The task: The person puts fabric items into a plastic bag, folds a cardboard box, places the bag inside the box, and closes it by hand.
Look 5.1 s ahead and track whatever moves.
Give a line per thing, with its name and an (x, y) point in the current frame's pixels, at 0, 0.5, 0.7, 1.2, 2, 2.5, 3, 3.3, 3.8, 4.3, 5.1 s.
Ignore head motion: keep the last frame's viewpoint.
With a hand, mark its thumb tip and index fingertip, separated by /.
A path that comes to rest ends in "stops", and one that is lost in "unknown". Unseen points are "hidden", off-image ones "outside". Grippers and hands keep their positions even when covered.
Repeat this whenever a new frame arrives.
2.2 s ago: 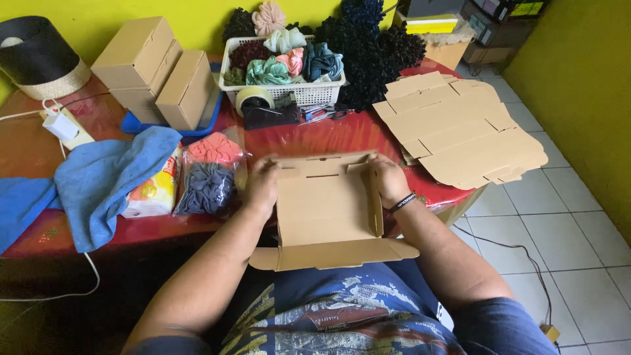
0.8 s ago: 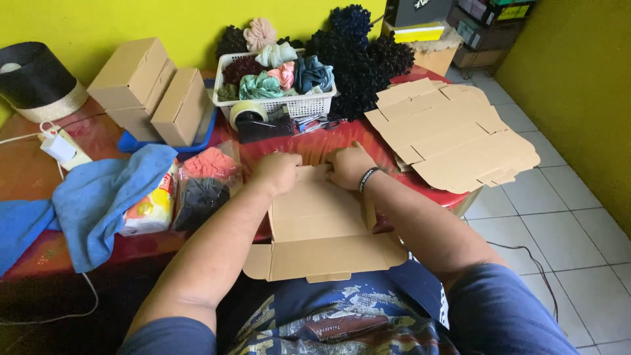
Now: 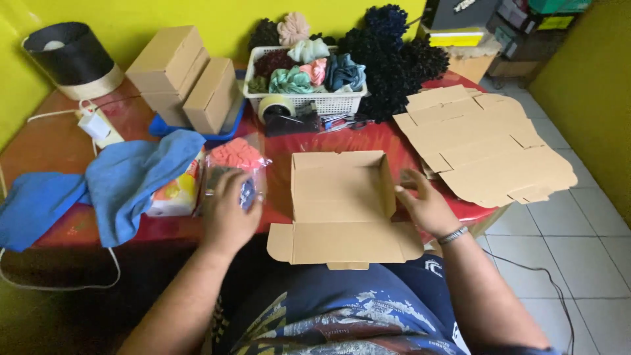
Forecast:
bagged blue-grey scrunchie: (235, 194) (223, 186) (219, 191) (313, 231) (342, 248) (338, 261) (333, 256) (330, 258) (332, 221) (310, 185) (303, 181)
left hand: (259, 197)/(251, 175) (229, 193)/(201, 177) (197, 181)/(216, 173) (307, 192)/(332, 216) (333, 233)/(335, 216) (317, 246)/(326, 250) (331, 275)/(329, 248) (331, 283)/(327, 244) (317, 216)/(319, 205) (302, 204)/(300, 176) (290, 201)/(299, 185)
right hand: (393, 190)/(404, 170) (406, 204)/(405, 181) (376, 217)/(383, 199) (336, 236)/(329, 207) (342, 242)/(339, 215) (359, 249)/(351, 250) (350, 270)/(341, 248) (352, 277)/(343, 240) (345, 234)/(343, 204) (316, 167)/(315, 162) (310, 185)/(306, 169)

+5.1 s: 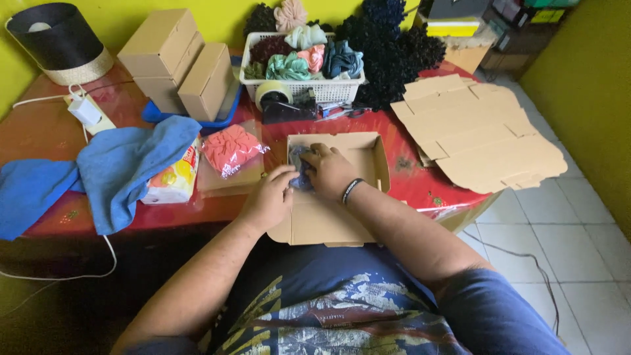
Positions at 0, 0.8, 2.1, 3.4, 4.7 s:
bagged coral pink scrunchie: (233, 150) (233, 150) (228, 134) (355, 147) (347, 153)
left hand: (289, 188)/(298, 172) (286, 197)/(291, 166) (238, 141)/(229, 133) (299, 190)/(280, 153) (305, 193)/(297, 136)
right hand: (308, 172)/(304, 156) (315, 193)/(297, 157) (376, 186)/(370, 166) (360, 145)/(353, 142) (367, 181)/(369, 160)

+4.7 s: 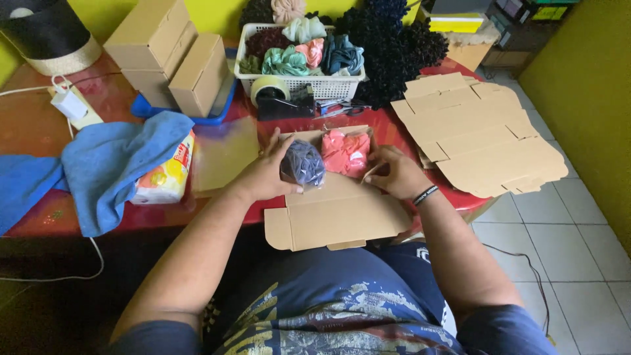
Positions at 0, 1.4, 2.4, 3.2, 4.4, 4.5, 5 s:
brown cardboard mailer box: (330, 181) (327, 182) (327, 179) (331, 180) (329, 178) (328, 177) (328, 165)
bagged blue-grey scrunchie: (302, 164) (316, 179) (309, 152) (307, 155) (308, 153) (308, 151) (306, 147)
bagged coral pink scrunchie: (345, 153) (332, 153) (338, 145) (354, 152) stops
left hand: (301, 194)/(293, 135) (305, 194)/(310, 163) (294, 162)/(299, 132) (290, 181)/(296, 131) (309, 168)/(295, 125) (308, 166)/(294, 124) (304, 164)/(286, 125)
right hand: (365, 182)/(368, 160) (343, 169)/(329, 153) (345, 152)/(342, 128) (384, 161)/(370, 128) (371, 256)/(375, 244) (376, 258)/(379, 245) (386, 202)/(384, 198)

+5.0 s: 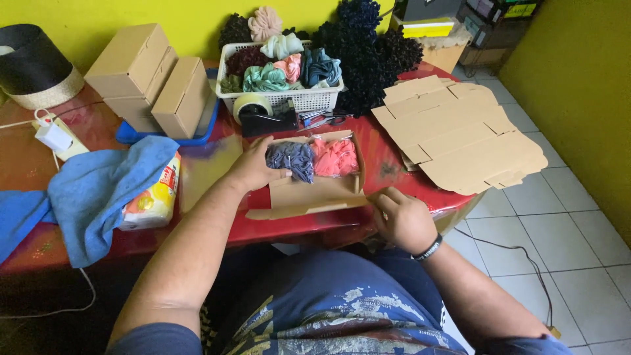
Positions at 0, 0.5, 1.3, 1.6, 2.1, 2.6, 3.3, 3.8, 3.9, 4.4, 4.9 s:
brown cardboard mailer box: (314, 176) (314, 179) (318, 181) (319, 179) (322, 190) (324, 193) (327, 172) (320, 171) (320, 173) (324, 177) (323, 163)
bagged blue-grey scrunchie: (291, 160) (292, 161) (295, 165) (296, 166) (302, 196) (316, 211) (341, 195) (344, 181) (346, 180) (349, 188) (343, 174)
bagged coral pink scrunchie: (334, 157) (334, 157) (337, 161) (336, 157) (321, 158) (293, 174) (294, 183) (299, 188) (300, 189) (305, 199) (301, 180)
left hand: (291, 176)/(271, 139) (295, 179)/(275, 141) (295, 183)/(276, 145) (299, 182)/(275, 149) (294, 195)/(278, 180) (273, 194)/(260, 175) (293, 204)/(273, 171) (289, 179)/(277, 165) (288, 178)/(276, 161) (277, 180)/(283, 172) (266, 153)/(247, 152)
right hand: (373, 207)/(371, 203) (360, 196)/(366, 172) (356, 211)/(355, 182) (356, 195)/(359, 159) (359, 152)/(361, 132) (382, 184)/(365, 168) (374, 154)/(372, 150) (344, 142)/(346, 141) (343, 149)/(341, 141) (365, 163)/(369, 151) (366, 142)/(364, 143)

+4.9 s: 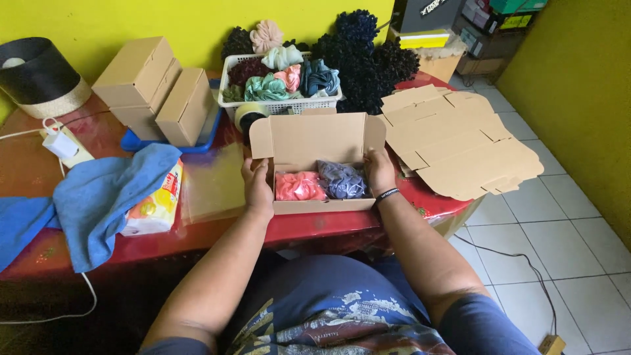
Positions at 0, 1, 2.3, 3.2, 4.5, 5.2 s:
brown cardboard mailer box: (320, 170) (321, 194) (315, 159) (313, 160) (317, 164) (316, 167)
bagged blue-grey scrunchie: (341, 180) (344, 204) (335, 161) stops
bagged coral pink scrunchie: (299, 186) (299, 211) (295, 169) stops
left hand: (265, 160)/(247, 159) (260, 176)/(247, 174) (266, 158)/(263, 145) (265, 157)/(267, 151) (268, 153)/(266, 146) (273, 158)/(264, 140)
right hand: (363, 149)/(361, 150) (388, 169)/(372, 170) (359, 137)/(353, 136) (358, 143)/(352, 138) (358, 147)/(351, 141) (358, 154)/(349, 143)

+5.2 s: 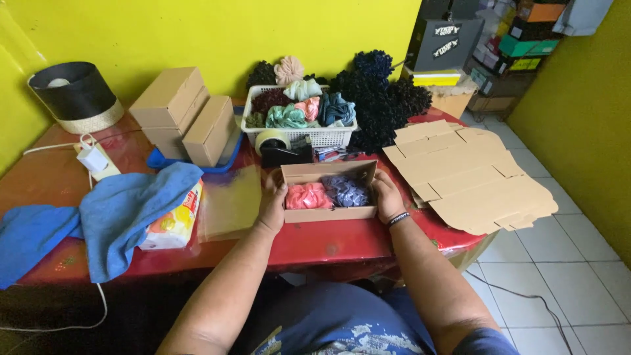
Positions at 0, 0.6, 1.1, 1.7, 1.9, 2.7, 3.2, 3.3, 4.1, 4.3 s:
bagged blue-grey scrunchie: (346, 191) (347, 195) (349, 197) (358, 204) (354, 206) hidden hidden hidden hidden hidden
left hand: (289, 182)/(282, 165) (281, 185)/(284, 178) (282, 186)/(287, 175) (291, 199)/(295, 192) (317, 208)/(320, 194) (319, 213)/(324, 204) stops
right hand: (370, 183)/(362, 172) (386, 171)/(365, 165) (367, 195)/(363, 172) (371, 193)/(363, 180) (362, 199)/(363, 180) (346, 211)/(343, 198) (344, 216)/(342, 197) (345, 215)/(342, 196) (348, 210)/(343, 202) (351, 205)/(346, 200)

